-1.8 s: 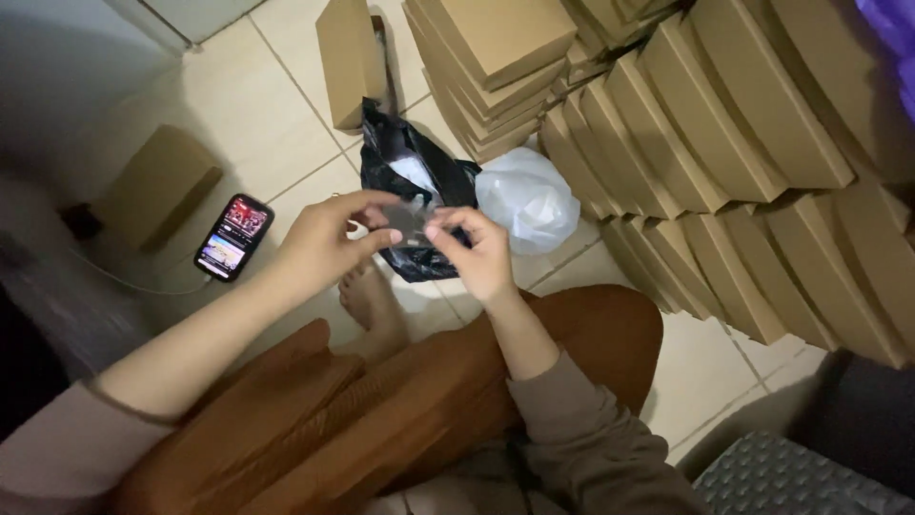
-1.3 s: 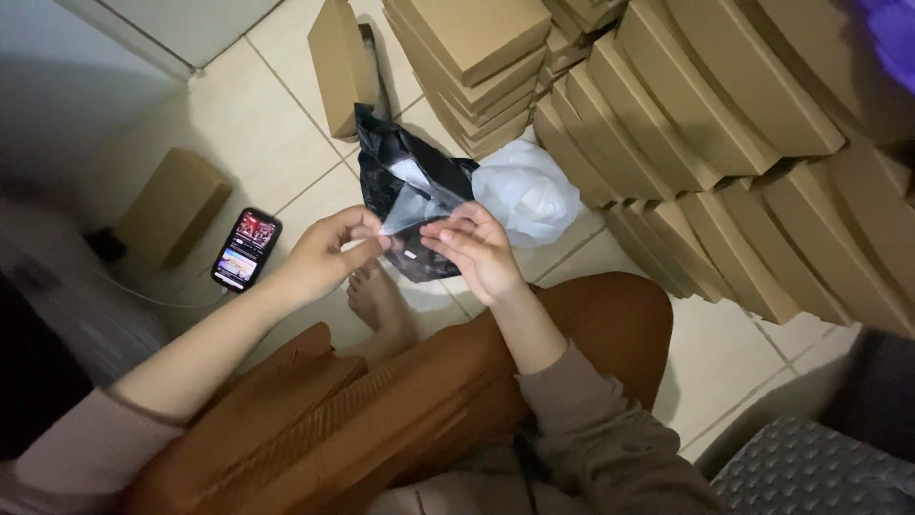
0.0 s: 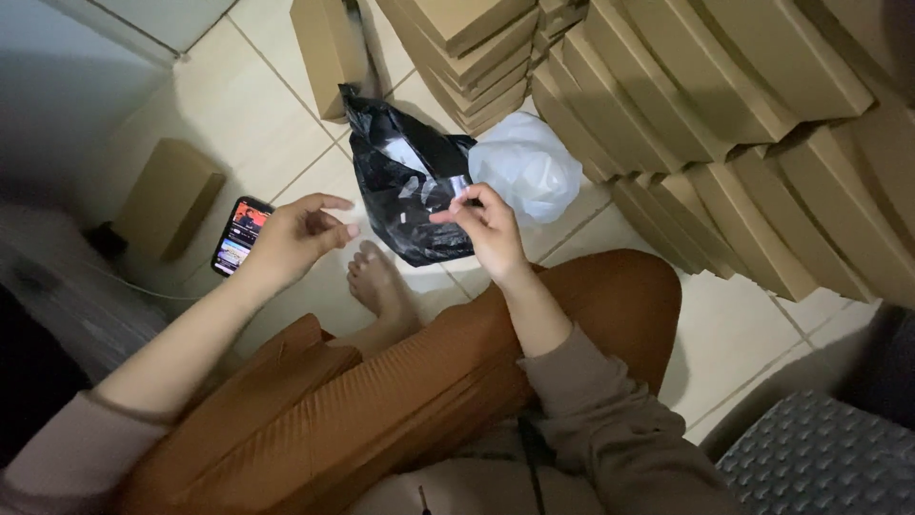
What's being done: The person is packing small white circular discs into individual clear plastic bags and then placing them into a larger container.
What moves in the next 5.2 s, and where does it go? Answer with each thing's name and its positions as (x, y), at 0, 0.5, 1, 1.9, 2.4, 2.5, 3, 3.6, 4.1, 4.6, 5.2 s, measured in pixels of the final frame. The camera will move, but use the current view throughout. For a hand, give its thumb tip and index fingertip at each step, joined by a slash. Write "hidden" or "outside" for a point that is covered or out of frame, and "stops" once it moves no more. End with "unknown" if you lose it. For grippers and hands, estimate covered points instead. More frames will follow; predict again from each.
clear plastic sleeve: (422, 205) (385, 199) (380, 188) (373, 208) (305, 147) (312, 150) (328, 164) (334, 166) (338, 169) (340, 170) (348, 175)
left hand: (354, 236)/(352, 210) (330, 218)/(323, 190) (320, 205)/(311, 186) (328, 224)/(328, 199) (256, 164)/(241, 143) (260, 164)/(248, 146) (281, 175)/(272, 159) (285, 182)/(275, 165) (287, 183)/(278, 167) (288, 185)/(280, 172) (297, 194)/(289, 173)
right hand: (454, 205)/(455, 202) (458, 198)/(461, 195) (508, 218)/(505, 204) (508, 195)/(501, 175) (549, 192)/(552, 193) (547, 178)/(551, 184) (537, 175)/(545, 188) (536, 181)/(542, 191) (537, 195)/(541, 202) (529, 212)/(529, 220) (553, 195)/(562, 188)

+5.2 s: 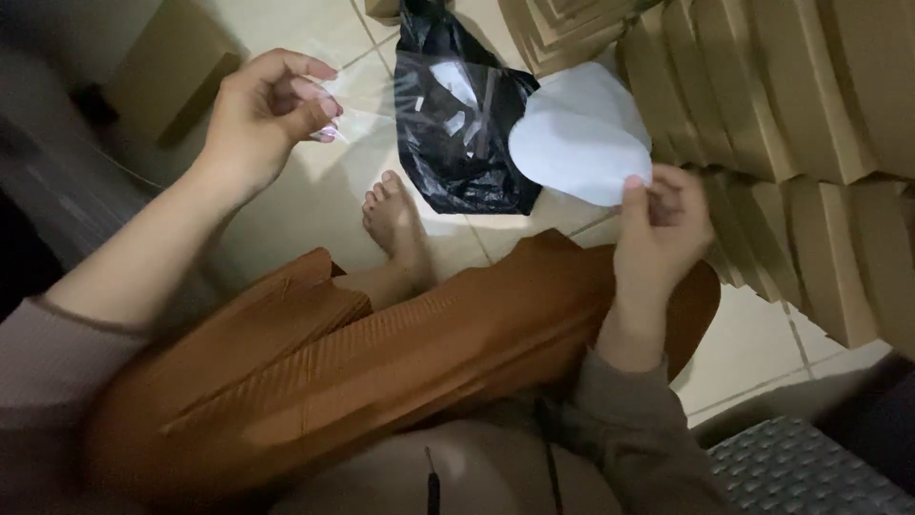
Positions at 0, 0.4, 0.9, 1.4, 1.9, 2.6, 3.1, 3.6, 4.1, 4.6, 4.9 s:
clear plastic sleeve: (400, 97) (414, 110) (418, 110) (420, 114) (427, 127) (417, 114) (418, 112) (417, 113) (427, 117) (434, 137) (434, 132)
white oval paper disc: (579, 149) (552, 151) (561, 143) (554, 146) (537, 152) (557, 140) (561, 137) (547, 141) (546, 235) (532, 270) (534, 275)
left hand: (337, 108)/(330, 79) (342, 115)/(336, 84) (342, 116)/(336, 88) (346, 120)/(340, 89) (356, 131)/(351, 102) (350, 121)/(346, 94) (350, 118)/(344, 90) (352, 121)/(346, 94) (354, 124)/(351, 98) (361, 136)/(361, 113) (364, 141)/(363, 114)
right hand: (633, 177)/(646, 171) (595, 167)/(609, 161) (601, 164)/(612, 158) (596, 164)/(607, 159) (581, 168)/(592, 163) (600, 165)/(614, 160) (604, 163)/(617, 158) (593, 165)/(604, 158) (548, 200)/(555, 182) (523, 226)/(512, 178) (522, 227)/(513, 183)

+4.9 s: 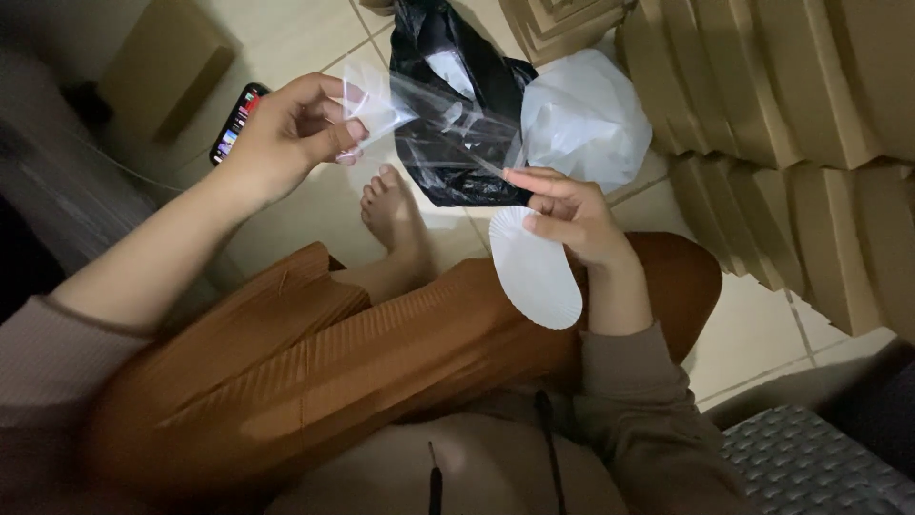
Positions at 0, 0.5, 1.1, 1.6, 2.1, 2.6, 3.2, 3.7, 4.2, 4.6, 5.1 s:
clear plastic sleeve: (432, 123) (433, 129) (429, 120) (429, 110) (434, 112) (434, 104) (438, 120) (459, 149) (466, 160) (470, 176) (511, 162)
white oval paper disc: (535, 267) (534, 283) (529, 247) (551, 190) (546, 149) (558, 144) (537, 147) (511, 161) (487, 168) (483, 183) (508, 159)
left hand: (361, 133)/(359, 106) (357, 127)/(354, 115) (341, 111)/(335, 95) (344, 112)/(337, 93) (348, 116)/(340, 94) (341, 107)/(333, 88) (359, 132)/(358, 110) (380, 161)/(388, 132) (393, 178)/(405, 140) (393, 181)/(409, 135) (330, 88)/(333, 70)
right hand: (523, 219)/(513, 175) (523, 233)/(509, 192) (534, 204)/(529, 159) (587, 161)/(584, 155) (599, 155)/(601, 145) (608, 151)/(620, 146) (588, 157)/(598, 151) (563, 163)/(571, 158) (540, 167)/(554, 163) (517, 184)/(541, 173) (540, 173)/(553, 151)

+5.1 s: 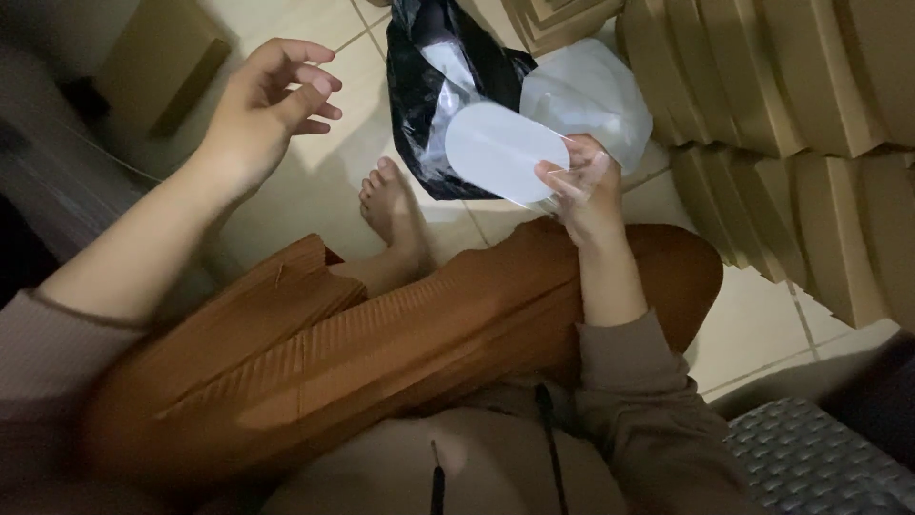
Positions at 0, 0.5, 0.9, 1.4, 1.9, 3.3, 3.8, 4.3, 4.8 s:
clear plastic sleeve: (509, 154) (501, 148) (512, 144) (515, 146) (474, 210) (526, 157) (532, 109) (540, 145) (565, 133)
white oval paper disc: (506, 152) (502, 146) (513, 144) (510, 142) (457, 203) (517, 151) (531, 91) (544, 125) (564, 122)
left hand: (324, 80)/(327, 62) (323, 80)/(326, 61) (319, 83)/(325, 69) (335, 101)/(343, 88) (394, 201)/(402, 184) (472, 123)/(454, 130) (526, 23)/(517, 12) (544, 53)/(538, 58) (546, 22)/(500, 46)
right hand: (538, 166)/(551, 143) (544, 164)/(546, 156) (543, 162)/(553, 144) (540, 164)/(559, 165) (488, 213)/(507, 199) (574, 182)/(577, 180) (562, 203)/(549, 187) (560, 164)/(552, 171) (569, 169)/(567, 164)

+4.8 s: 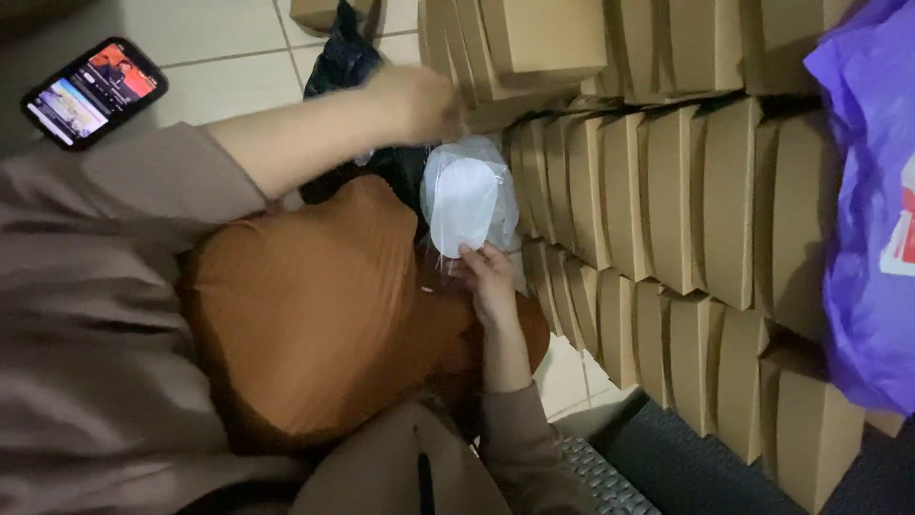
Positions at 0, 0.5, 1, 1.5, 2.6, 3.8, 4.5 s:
clear plastic sleeve: (463, 215) (422, 164) (364, 31) outside hidden hidden hidden
white oval paper disc: (465, 206) (421, 153) (367, 14) outside hidden hidden hidden
left hand: (470, 130)/(427, 130) (375, 31)/(345, 1) outside/(245, 9) (268, 12)/outside unknown
right hand: (462, 245)/(459, 239) (434, 200)/(434, 197) (378, 61)/(388, 48) outside (416, 210)/(404, 198) (346, 197)/(344, 163) (360, 176)/(355, 167)

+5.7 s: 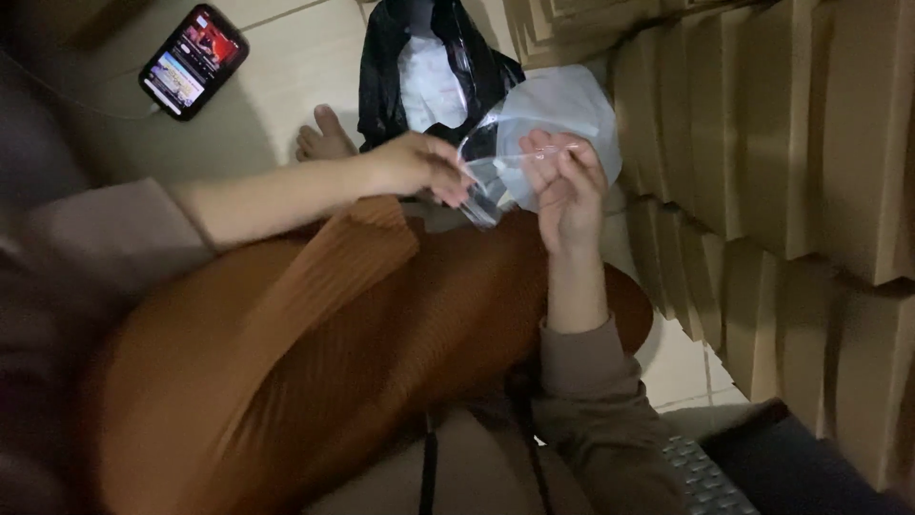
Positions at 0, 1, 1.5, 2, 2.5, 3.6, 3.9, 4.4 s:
clear plastic sleeve: (508, 172) (493, 107) (488, 156) (490, 157) (504, 165) (500, 151) (493, 137) (495, 152)
left hand: (465, 193)/(471, 177) (464, 132)/(450, 154) (477, 212)/(497, 116) (459, 167)/(462, 157) (458, 172)/(461, 162) (417, 75)/(453, 121) (442, 142)/(428, 84) (449, 140)/(441, 142)
right hand: (565, 145)/(558, 139) (478, 193)/(514, 140) (521, 168)/(522, 157) (541, 150)/(549, 142) (557, 143)/(558, 140) (553, 169)/(547, 180) (546, 168)/(545, 186) (543, 166)/(543, 182)

